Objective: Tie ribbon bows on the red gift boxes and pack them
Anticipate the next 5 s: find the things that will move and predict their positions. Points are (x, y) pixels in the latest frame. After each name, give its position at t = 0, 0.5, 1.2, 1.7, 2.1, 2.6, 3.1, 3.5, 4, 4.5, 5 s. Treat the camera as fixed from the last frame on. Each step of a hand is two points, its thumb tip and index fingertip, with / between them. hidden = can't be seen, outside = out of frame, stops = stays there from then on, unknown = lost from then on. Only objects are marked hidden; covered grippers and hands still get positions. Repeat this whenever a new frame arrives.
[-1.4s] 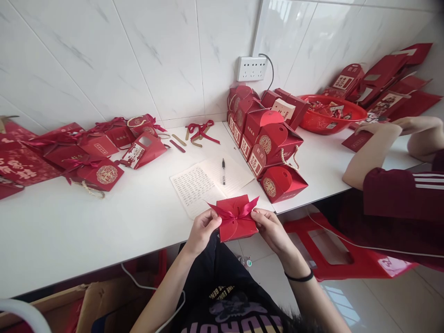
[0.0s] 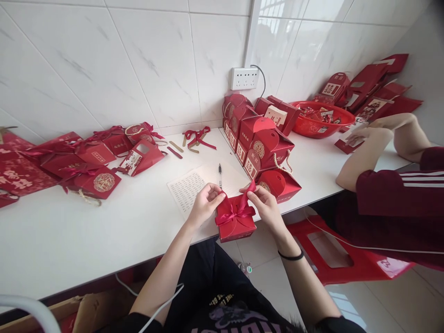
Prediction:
red gift box with ribbon bow: (234, 218) (234, 218) (239, 221) (237, 222) (234, 223) (239, 221) (226, 221) (227, 215) (217, 222) (224, 220) (224, 213)
left hand: (225, 194)/(220, 194) (226, 195)/(229, 197) (232, 201)/(236, 198) (216, 204)/(215, 195) (219, 216)/(209, 231) (227, 225)/(219, 223) (216, 199)/(215, 192) (208, 186)/(214, 188) (202, 221)/(192, 211) (208, 221)/(204, 212) (197, 254)/(194, 259)
right hand: (247, 191)/(246, 195) (239, 191)/(240, 198) (240, 189)/(240, 194) (251, 214)/(262, 229) (249, 216)/(259, 231) (259, 213)/(258, 220) (243, 236)/(247, 223) (225, 238)/(245, 211) (229, 251)/(244, 204) (229, 239)/(231, 193) (227, 229)/(243, 194)

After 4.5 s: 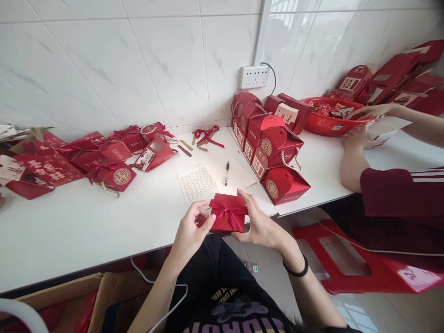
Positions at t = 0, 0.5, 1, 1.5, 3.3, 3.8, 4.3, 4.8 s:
red gift box with ribbon bow: (228, 214) (229, 207) (209, 214) (184, 226) outside outside outside outside
black and clear pen: (227, 173) (227, 173) (227, 173) (227, 173) hidden hidden (228, 183) (225, 173)
left hand: (213, 214)/(210, 206) (202, 244)/(199, 249) (194, 227)/(192, 235) (195, 270)/(205, 271) outside outside outside outside
right hand: (234, 233)/(236, 188) (232, 223)/(248, 189) (213, 233)/(232, 192) (194, 246)/(212, 196) unknown

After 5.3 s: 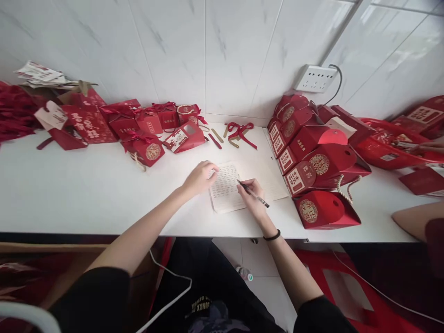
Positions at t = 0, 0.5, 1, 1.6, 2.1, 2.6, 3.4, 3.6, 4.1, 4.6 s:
red gift box with gold emblem, ribbon and rope handle: (146, 148) (146, 148) (146, 148) (146, 148) (146, 148) (146, 148) (149, 157) (172, 181) (184, 203) (187, 204)
black and clear pen: (253, 193) (253, 193) (255, 193) (258, 194) (263, 192) (258, 187) (246, 189) stops
left hand: (214, 173)/(218, 174) (229, 171)/(232, 170) (230, 171)/(232, 172) (230, 171)/(232, 171) (230, 171)/(232, 172) (223, 163)/(228, 164) (146, 162)/(127, 146) (169, 193)/(155, 170) (172, 212)/(170, 208) (173, 220)/(180, 222)
right hand: (238, 183)/(242, 186) (236, 184)/(245, 193) (237, 188)/(247, 195) (239, 187)/(248, 194) (244, 181)/(251, 191) (258, 180)/(256, 173) (237, 184)/(235, 181) (206, 198)/(207, 192) (194, 202)/(195, 204) (194, 188)/(193, 188)

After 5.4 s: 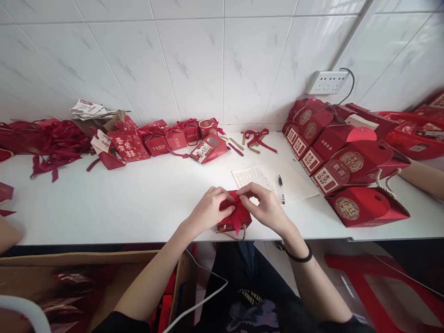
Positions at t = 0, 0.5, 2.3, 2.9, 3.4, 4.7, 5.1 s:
red gift box with gold emblem, ribbon and rope handle: (234, 212) (234, 211) (235, 210) (237, 216) (242, 222) (232, 220) (230, 221)
left hand: (231, 207)/(234, 205) (233, 205)/(234, 206) (171, 183)/(171, 189) (223, 206)/(219, 210) (229, 221)/(219, 231) (217, 216)/(216, 223) (218, 215)/(217, 223)
right hand: (242, 197)/(236, 196) (246, 190)/(251, 202) unknown

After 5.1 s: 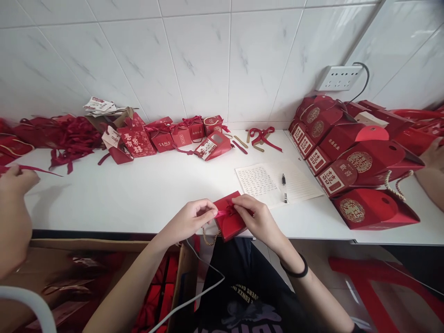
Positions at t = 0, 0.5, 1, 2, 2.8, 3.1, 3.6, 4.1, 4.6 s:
left hand: (218, 209)/(217, 217) (227, 222)/(231, 224) (233, 212)/(233, 212) (218, 204)/(222, 206) (225, 205)/(232, 211) (224, 202)/(230, 215) (220, 203)/(228, 218) (218, 206)/(223, 221) (215, 213)/(217, 219)
right hand: (236, 204)/(227, 204) (232, 208)/(230, 207) (233, 209)/(231, 209) (230, 204)/(233, 206) (233, 204)/(232, 206) (235, 202)/(233, 205) (236, 210)/(231, 210) (240, 209)/(232, 213) (249, 203)/(247, 205)

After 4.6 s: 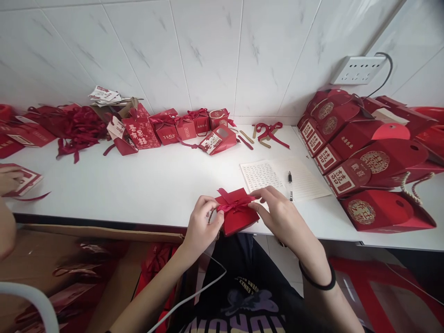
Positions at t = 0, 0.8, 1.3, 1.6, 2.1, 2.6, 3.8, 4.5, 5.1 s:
left hand: (219, 209)/(221, 215) (223, 210)/(221, 220) (221, 210)/(215, 221) (216, 209)/(212, 219) (221, 206)/(211, 218) (219, 207)/(212, 218) (232, 210)/(234, 212) (232, 211)/(233, 213) (219, 206)/(214, 214)
right hand: (254, 200)/(252, 202) (241, 202)/(253, 215) (241, 204)/(249, 213) (245, 203)/(253, 213) (247, 205)/(258, 215) (252, 201)/(263, 208) (226, 187)/(228, 191) (241, 180)/(247, 186) (248, 203)/(260, 223)

